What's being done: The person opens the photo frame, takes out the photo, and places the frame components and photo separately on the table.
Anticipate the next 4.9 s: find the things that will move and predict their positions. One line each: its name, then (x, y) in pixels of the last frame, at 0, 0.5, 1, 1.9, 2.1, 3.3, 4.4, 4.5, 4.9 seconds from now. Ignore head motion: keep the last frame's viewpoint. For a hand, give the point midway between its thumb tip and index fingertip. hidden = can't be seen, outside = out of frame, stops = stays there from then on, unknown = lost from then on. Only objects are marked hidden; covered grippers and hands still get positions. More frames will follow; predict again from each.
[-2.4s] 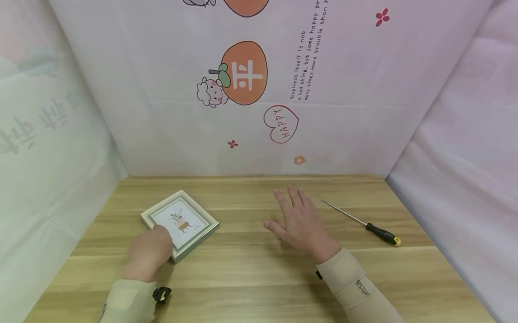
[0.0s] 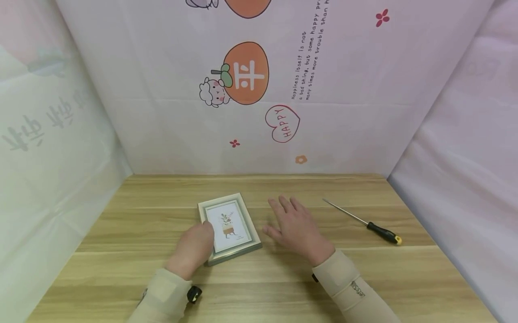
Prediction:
white photo frame: (229, 227) (234, 228) (241, 230) (250, 232) (253, 232) (265, 233) (272, 234) stops
left hand: (211, 234) (217, 235) (223, 236) (233, 237) (235, 237) (250, 235) (256, 237) stops
right hand: (271, 213) (272, 216) (275, 222) (285, 234) (285, 235) (296, 239) (303, 242) stops

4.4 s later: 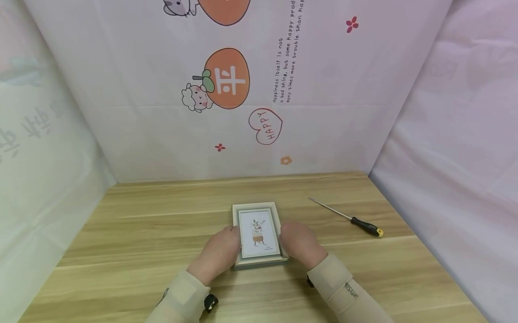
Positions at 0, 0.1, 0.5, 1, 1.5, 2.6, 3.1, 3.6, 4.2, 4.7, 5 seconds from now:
white photo frame: (259, 234) (259, 234) (259, 234) (258, 234) (259, 234) (257, 231) (256, 230) (254, 226) (250, 228) (248, 228) (246, 224)
left hand: (244, 238) (243, 238) (244, 237) (243, 237) (243, 237) (241, 238) (239, 238) (264, 239) (277, 255) (272, 245) (266, 240)
right hand: (290, 240) (290, 240) (290, 240) (289, 239) (288, 239) (288, 233) (283, 223) (281, 220) (279, 220) (275, 218) (273, 212)

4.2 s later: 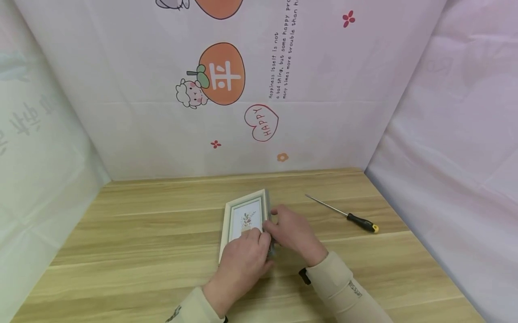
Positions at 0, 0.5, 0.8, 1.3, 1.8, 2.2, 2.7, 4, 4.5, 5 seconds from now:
white photo frame: (246, 225) (244, 225) (242, 222) (239, 217) (235, 213) (232, 212) (230, 214) (239, 217) (242, 220) (245, 222)
left hand: (273, 253) (268, 242) (262, 237) (255, 229) (244, 224) (237, 221) (233, 218) (226, 220) (229, 224) (234, 236)
right hand: (275, 217) (271, 216) (269, 209) (269, 211) (269, 214) (268, 216) (268, 218) (272, 227) (274, 235) (276, 236)

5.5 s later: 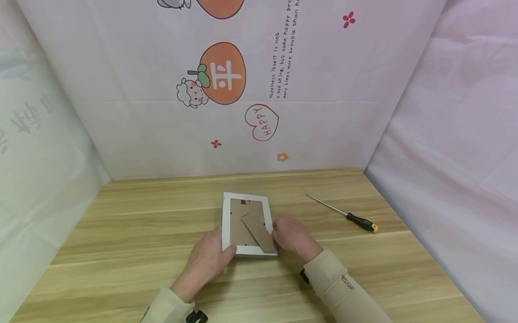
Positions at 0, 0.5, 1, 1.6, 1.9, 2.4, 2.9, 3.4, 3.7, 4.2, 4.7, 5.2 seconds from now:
left hand: (238, 237) (238, 240) (239, 244) (240, 245) (241, 246) (244, 249) (244, 246) (242, 242) stops
right hand: (280, 236) (282, 236) (282, 236) (281, 234) (282, 234) (281, 231) (281, 230) (280, 231) (281, 230) (297, 218) (335, 215) (355, 218)

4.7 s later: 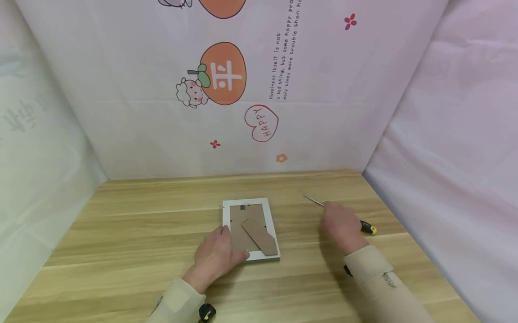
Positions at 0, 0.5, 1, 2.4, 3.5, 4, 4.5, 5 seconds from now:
screwdriver with black and yellow handle: (345, 216) (345, 216) (345, 217) (337, 213) (310, 207) (301, 210) (294, 215) (292, 219)
right hand: (334, 217) (354, 220) (357, 223) (352, 222) (320, 214) (306, 216) (301, 220) (296, 221)

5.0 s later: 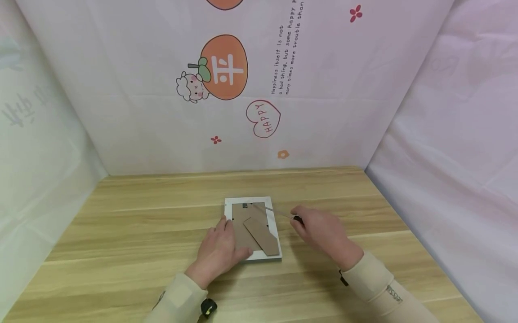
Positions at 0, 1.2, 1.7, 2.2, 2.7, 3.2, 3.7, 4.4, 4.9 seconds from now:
screwdriver with black and yellow handle: (294, 217) (289, 219) (289, 218) (294, 208) (293, 214) (292, 213) (295, 206) stops
right hand: (298, 219) (294, 223) (294, 221) (297, 211) (297, 216) (300, 216) (302, 210) (303, 207) (303, 211)

